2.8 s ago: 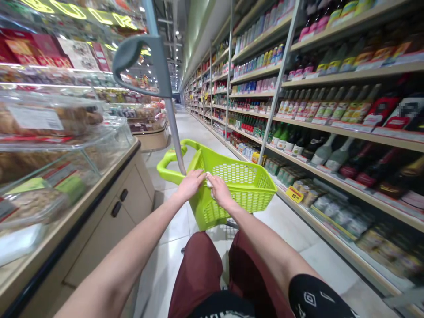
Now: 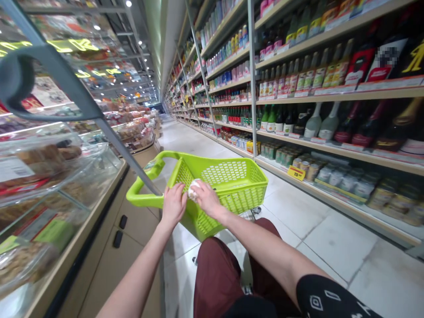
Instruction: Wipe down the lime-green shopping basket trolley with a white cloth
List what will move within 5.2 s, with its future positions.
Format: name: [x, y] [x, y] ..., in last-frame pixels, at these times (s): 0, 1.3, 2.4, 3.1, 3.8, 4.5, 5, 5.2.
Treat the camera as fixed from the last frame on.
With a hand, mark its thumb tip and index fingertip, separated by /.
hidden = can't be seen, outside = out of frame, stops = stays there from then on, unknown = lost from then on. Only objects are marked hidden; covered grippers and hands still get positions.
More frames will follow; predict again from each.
lime-green shopping basket trolley: [209, 193] [207, 179] [215, 176] [215, 176] [216, 177] [214, 185] stops
white cloth: [193, 190] [243, 176] [246, 173] [254, 170] [247, 170] [220, 195] [195, 208] [161, 165]
left hand: [189, 193]/[189, 186] [190, 187]/[190, 185] [197, 179]/[196, 177] [213, 188]/[216, 179] [213, 187]/[217, 179] [221, 195]/[221, 193] [199, 218]/[199, 208] [160, 197]/[159, 186]
right hand: [198, 197]/[191, 188] [244, 179]/[240, 175] [249, 178]/[243, 173] [257, 179]/[250, 172] [249, 179]/[243, 173] [221, 191]/[220, 188] [197, 211]/[192, 200] [169, 171]/[157, 158]

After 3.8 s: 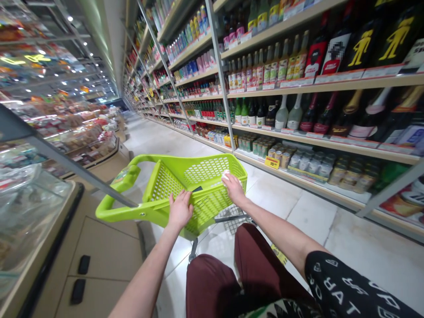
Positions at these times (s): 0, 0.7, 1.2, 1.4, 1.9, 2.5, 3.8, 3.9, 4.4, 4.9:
lime-green shopping basket trolley: [192, 190] [191, 200] [191, 200] [193, 198] stops
white cloth: [225, 176] [198, 214] [169, 239] [106, 206] [113, 218] [131, 219] [175, 227] [175, 228] [188, 226] [203, 211]
left hand: [190, 204]/[194, 193] [198, 216]/[199, 211] [175, 254]/[174, 239] [119, 239]/[116, 224] [110, 242]/[109, 217] [117, 248]/[110, 227] [173, 241]/[172, 229] [175, 235]/[178, 228] [194, 233]/[193, 227] [200, 238]/[201, 224]
right hand: [228, 185]/[222, 179] [199, 210]/[197, 205] [172, 241]/[165, 228] [120, 210]/[95, 198] [120, 228]/[109, 230] [134, 239]/[122, 243] [182, 229]/[168, 227] [184, 231]/[171, 223] [195, 230]/[183, 226] [209, 222]/[202, 221]

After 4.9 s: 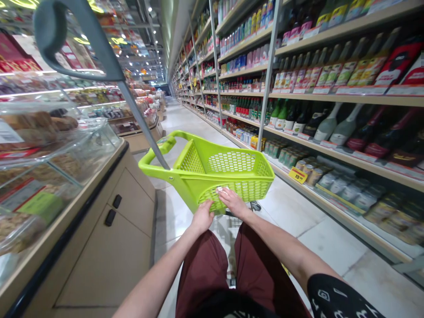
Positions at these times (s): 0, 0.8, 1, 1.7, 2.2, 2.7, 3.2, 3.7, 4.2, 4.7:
white cloth: [220, 191] [248, 177] [252, 190] [263, 177] [240, 181] [224, 183] [207, 185] [185, 183] [170, 187] [133, 149]
left hand: [211, 213]/[214, 202] [234, 202]/[239, 189] [239, 205]/[246, 192] [245, 201]/[253, 188] [228, 200]/[233, 187] [211, 202]/[216, 188] [195, 204]/[200, 189] [174, 208]/[178, 191] [160, 210]/[162, 191] [145, 189]/[139, 169]
right hand: [223, 203]/[217, 199] [252, 188]/[245, 181] [254, 200]/[246, 195] [267, 190]/[260, 180] [243, 192]/[237, 185] [229, 195]/[221, 190] [212, 196]/[204, 192] [192, 195]/[182, 192] [174, 201]/[165, 198] [145, 166]/[131, 161]

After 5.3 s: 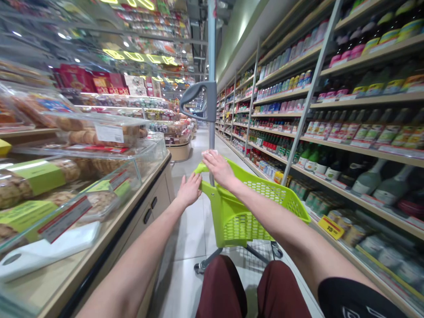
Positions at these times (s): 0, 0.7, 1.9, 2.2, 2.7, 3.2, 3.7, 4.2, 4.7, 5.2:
lime-green shopping basket trolley: [249, 203] [255, 203] [259, 200] [258, 202] [261, 202] [259, 201] [260, 202] [264, 202] stops
white cloth: [209, 154] [239, 192] [295, 190] [290, 195] [271, 189] [262, 185] [255, 185] [280, 193] [279, 188] [275, 188]
left hand: [200, 189]/[203, 178] [220, 193]/[215, 187] [264, 196]/[256, 182] [258, 196]/[253, 182] [257, 203]/[258, 187] [248, 202]/[249, 186] [244, 199]/[246, 185] [281, 197]/[279, 187] [280, 195]/[278, 179] [275, 194]/[275, 184]
right hand: [208, 169]/[201, 164] [245, 201]/[237, 188] [301, 197]/[293, 183] [295, 206]/[286, 191] [280, 200]/[269, 187] [271, 197]/[262, 186] [261, 197]/[255, 182] [294, 198]/[289, 187] [295, 204]/[293, 188] [298, 204]/[297, 188]

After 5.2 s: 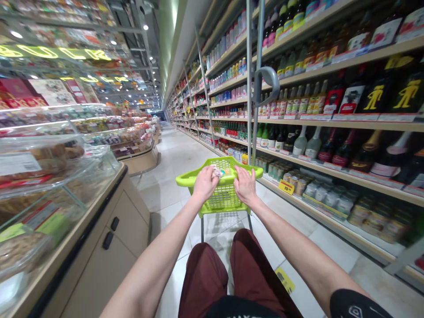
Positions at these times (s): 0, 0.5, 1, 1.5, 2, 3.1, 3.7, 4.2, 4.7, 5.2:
lime-green shopping basket trolley: [223, 186] [222, 185] [220, 185] [218, 185] [218, 185] [221, 185] [219, 186] [218, 185] [221, 182] [226, 178]
white cloth: [216, 171] [199, 174] [196, 173] [202, 173] [224, 172] [199, 178] [211, 180] [221, 182] [232, 178] [240, 175]
left hand: [216, 176]/[216, 168] [200, 179]/[201, 171] [197, 178]/[199, 171] [202, 178]/[204, 169] [223, 178]/[226, 169] [198, 182]/[201, 177] [209, 184]/[213, 179] [218, 187]/[222, 178] [229, 184]/[231, 175] [238, 181]/[240, 172]
right hand: [236, 179]/[233, 166] [238, 178]/[236, 166] [234, 177]/[231, 169] [233, 179]/[230, 171] [235, 178]/[232, 168] [225, 176]/[221, 173] [236, 173]/[232, 168] [241, 174]/[237, 168] [245, 174]/[242, 169] [254, 174]/[251, 171]

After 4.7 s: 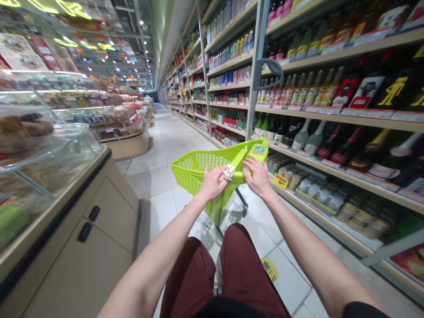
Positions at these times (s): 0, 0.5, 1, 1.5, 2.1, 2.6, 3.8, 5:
lime-green shopping basket trolley: [215, 177] [221, 172] [229, 164] [219, 167] [221, 169] [224, 166] [221, 168] [219, 166]
white cloth: [228, 172] [237, 169] [225, 168] [206, 170] [196, 172] [210, 170] stops
left hand: [224, 179]/[228, 169] [235, 176]/[238, 166] [223, 173]/[226, 165] [204, 176]/[208, 169] [193, 176]/[197, 169] [208, 174]/[211, 168] [211, 173]/[214, 166] [212, 171]/[212, 166]
right hand: [244, 169]/[240, 163] [254, 170]/[250, 166] [244, 170]/[243, 164] [236, 172]/[235, 166] [236, 174]/[232, 167] [241, 168]/[237, 162] [247, 171]/[241, 163] [233, 168]/[228, 160]

